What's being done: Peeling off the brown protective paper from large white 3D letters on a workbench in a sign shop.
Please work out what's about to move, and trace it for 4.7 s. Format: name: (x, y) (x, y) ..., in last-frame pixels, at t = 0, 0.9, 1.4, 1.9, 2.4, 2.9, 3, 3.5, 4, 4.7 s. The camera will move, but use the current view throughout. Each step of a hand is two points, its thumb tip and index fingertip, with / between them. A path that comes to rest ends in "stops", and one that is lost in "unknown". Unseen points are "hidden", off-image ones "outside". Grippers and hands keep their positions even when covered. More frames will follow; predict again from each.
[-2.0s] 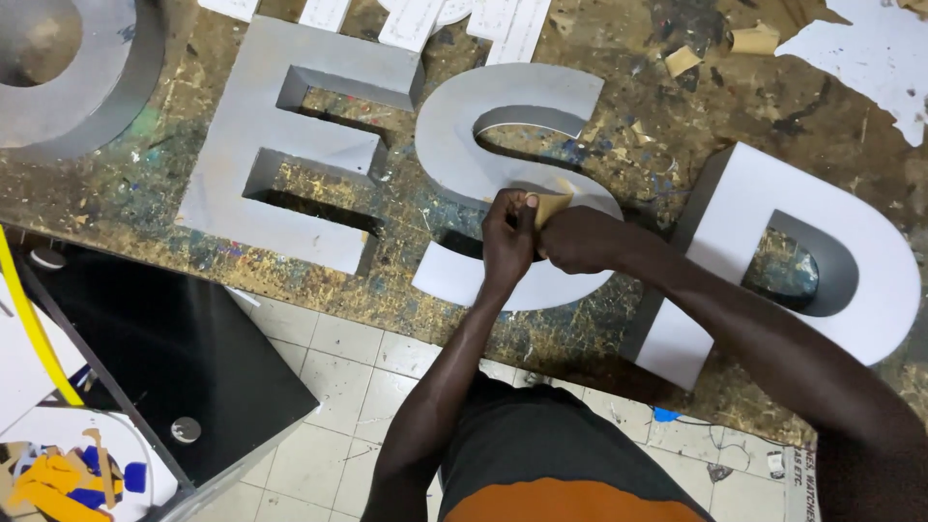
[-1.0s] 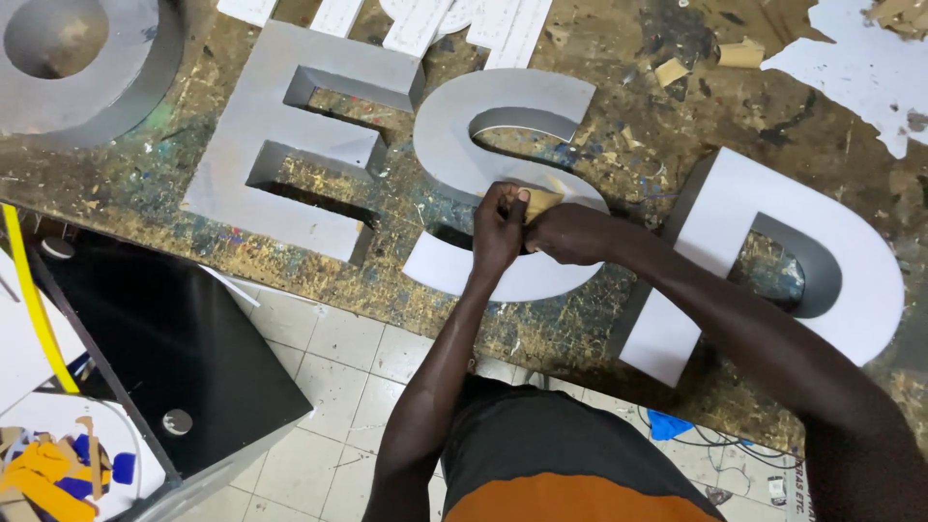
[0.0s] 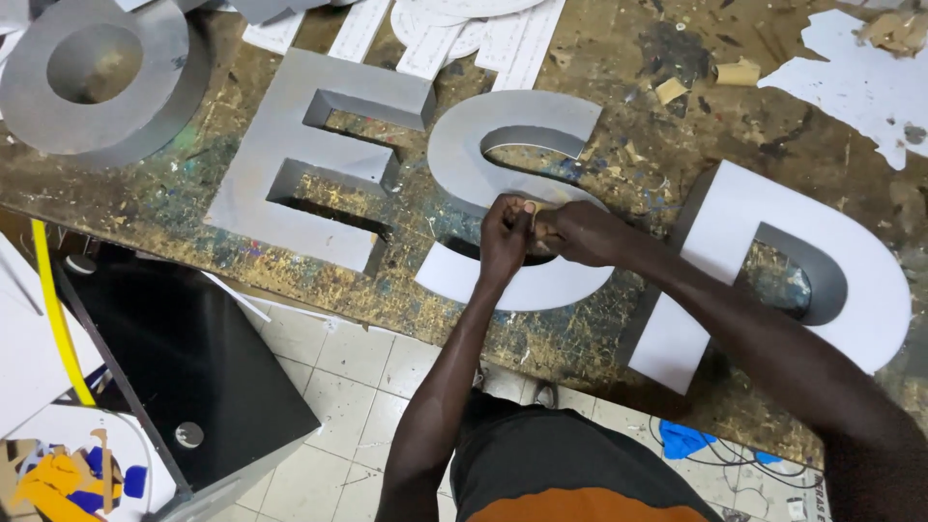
brown protective paper: (534, 215) (552, 195) (528, 169) (441, 135) (384, 122) (466, 169) (472, 171) (412, 169) (442, 142) (605, 226)
left hand: (528, 200)/(528, 203) (541, 164)/(542, 151) (501, 119)/(494, 106) (372, 93)/(358, 93) (297, 87)/(292, 82) (487, 181)/(457, 154) (491, 179)/(459, 166) (410, 137)/(416, 141) (428, 131)/(425, 145) (545, 173)/(547, 165)
right hand: (545, 240)/(534, 225) (572, 243)/(579, 219) (562, 246)/(582, 211) (563, 246)/(578, 220) (557, 244)/(567, 212) (489, 182)/(488, 152) (488, 181)/(487, 154) (469, 183)/(482, 158) (463, 200)/(506, 140) (593, 214)/(624, 211)

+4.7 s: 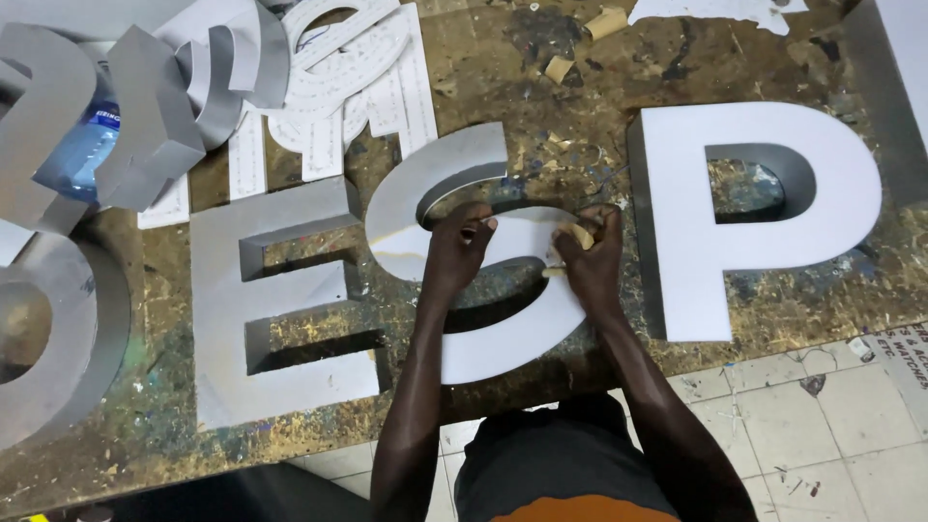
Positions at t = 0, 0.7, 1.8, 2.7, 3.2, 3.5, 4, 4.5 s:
brown protective paper: (576, 236) (490, 205) (505, 199) (513, 204) (543, 215) (557, 210) (581, 221) (650, 219)
right hand: (559, 232)/(584, 214) (497, 212)/(507, 211) (497, 205)/(508, 189) (515, 217)/(510, 205) (540, 205)/(537, 208) (545, 198)/(535, 189) (566, 207)/(557, 205) (655, 189)/(647, 187)

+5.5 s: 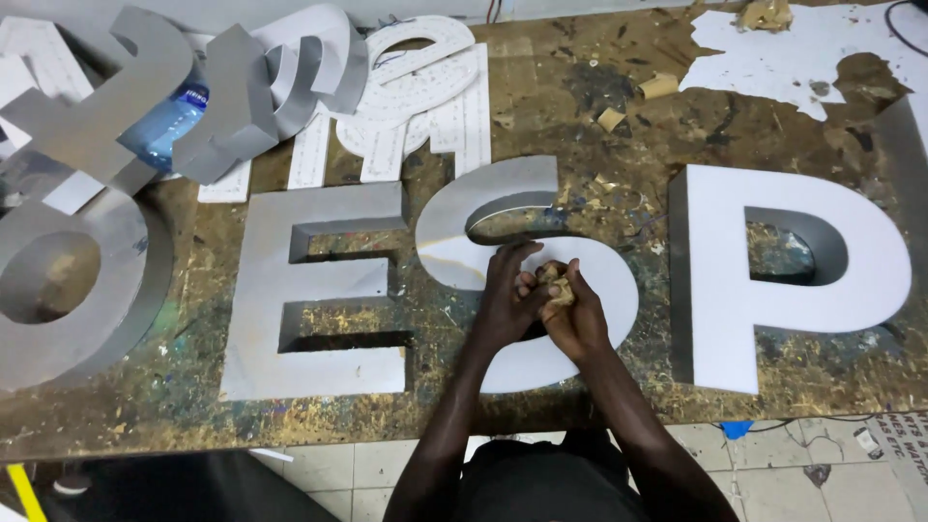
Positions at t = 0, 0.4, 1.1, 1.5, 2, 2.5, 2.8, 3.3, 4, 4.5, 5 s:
brown protective paper: (555, 290) (569, 248) (550, 262) (550, 260) (551, 261) (552, 260) (553, 261) (553, 259) (548, 262) (528, 275) (542, 289)
left hand: (557, 285)/(540, 244) (491, 267)/(492, 259) (503, 287)/(508, 288) (504, 287)/(504, 291) (504, 286)/(506, 289) (505, 287)/(504, 290) (506, 290)/(502, 292) (493, 274)/(491, 278) (484, 284)/(496, 283) (445, 253)/(450, 253) (433, 252)/(438, 253)
right hand: (571, 254)/(547, 260) (563, 234)/(553, 234) (528, 244)/(528, 276) (529, 244)/(529, 276) (530, 243)/(529, 274) (532, 242)/(529, 273) (533, 242)/(530, 273) (532, 241)/(530, 271) (527, 248)/(527, 272) (514, 276)/(507, 252) (524, 295)/(518, 297)

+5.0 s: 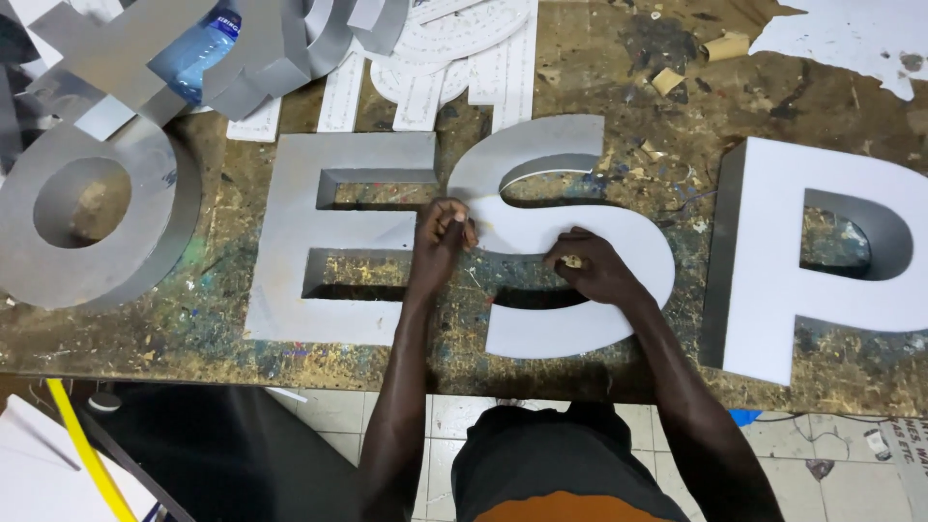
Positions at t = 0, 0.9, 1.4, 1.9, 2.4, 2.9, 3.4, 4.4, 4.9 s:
brown protective paper: (571, 261) (553, 236) (489, 227) (491, 229) (494, 229) stops
left hand: (462, 213)/(466, 214) (486, 238)/(482, 216) (457, 220)/(451, 208) (456, 217)/(454, 216) (454, 218)/(454, 216) (456, 219)/(455, 216) (454, 219)/(453, 217) (451, 220)/(449, 215) (455, 228)/(446, 198)
right hand: (552, 265)/(544, 267) (530, 229)/(522, 232) (475, 220)/(470, 215) (476, 225)/(471, 225) (479, 225)/(472, 223) (480, 224)/(474, 222) stops

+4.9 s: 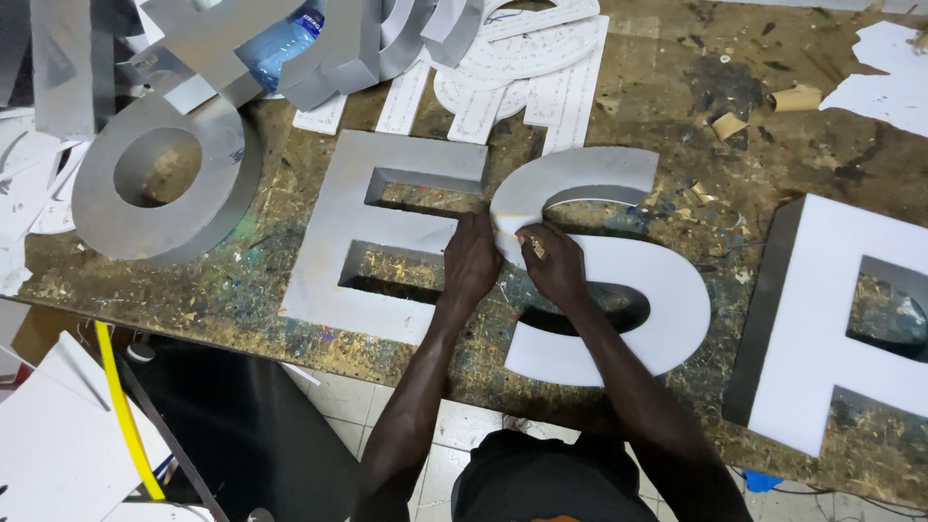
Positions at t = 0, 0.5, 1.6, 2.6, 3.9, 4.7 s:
brown protective paper: (536, 248) (535, 248) (574, 232) hidden (512, 235) (518, 238)
left hand: (494, 242)/(489, 212) (498, 231)/(496, 234) (512, 236)/(515, 215) (509, 265)/(491, 243) (513, 262)/(492, 245) (512, 260)/(501, 239)
right hand: (522, 238)/(517, 235) (521, 239)/(517, 236) (552, 224)/(548, 216) (510, 237)/(498, 231) (505, 235)/(498, 228) (514, 239)/(510, 236)

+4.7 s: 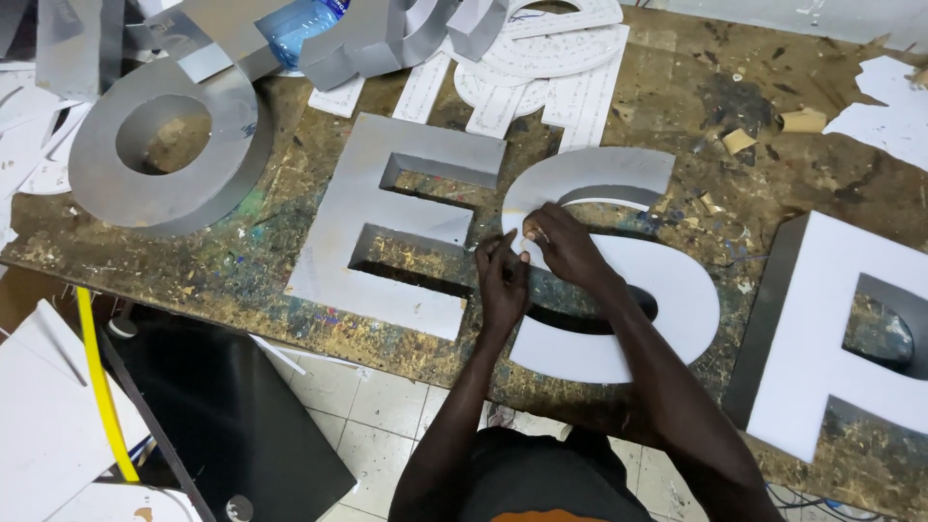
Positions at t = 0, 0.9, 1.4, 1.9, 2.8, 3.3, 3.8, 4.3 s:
brown protective paper: (534, 232) (564, 247) (613, 260) (667, 267) (637, 258) hidden hidden hidden
left hand: (526, 252)/(516, 232) (526, 252)/(516, 241) (526, 251)/(515, 238) (530, 249)/(519, 235) (525, 222)/(508, 196) (543, 224)/(507, 186) (534, 251)/(513, 205) (538, 245)/(512, 203)
right hand: (529, 232)/(526, 229) (541, 243)/(538, 242) (586, 250)/(581, 250) (644, 250)/(647, 258) (621, 255)/(600, 249) (510, 204)/(509, 204) stops

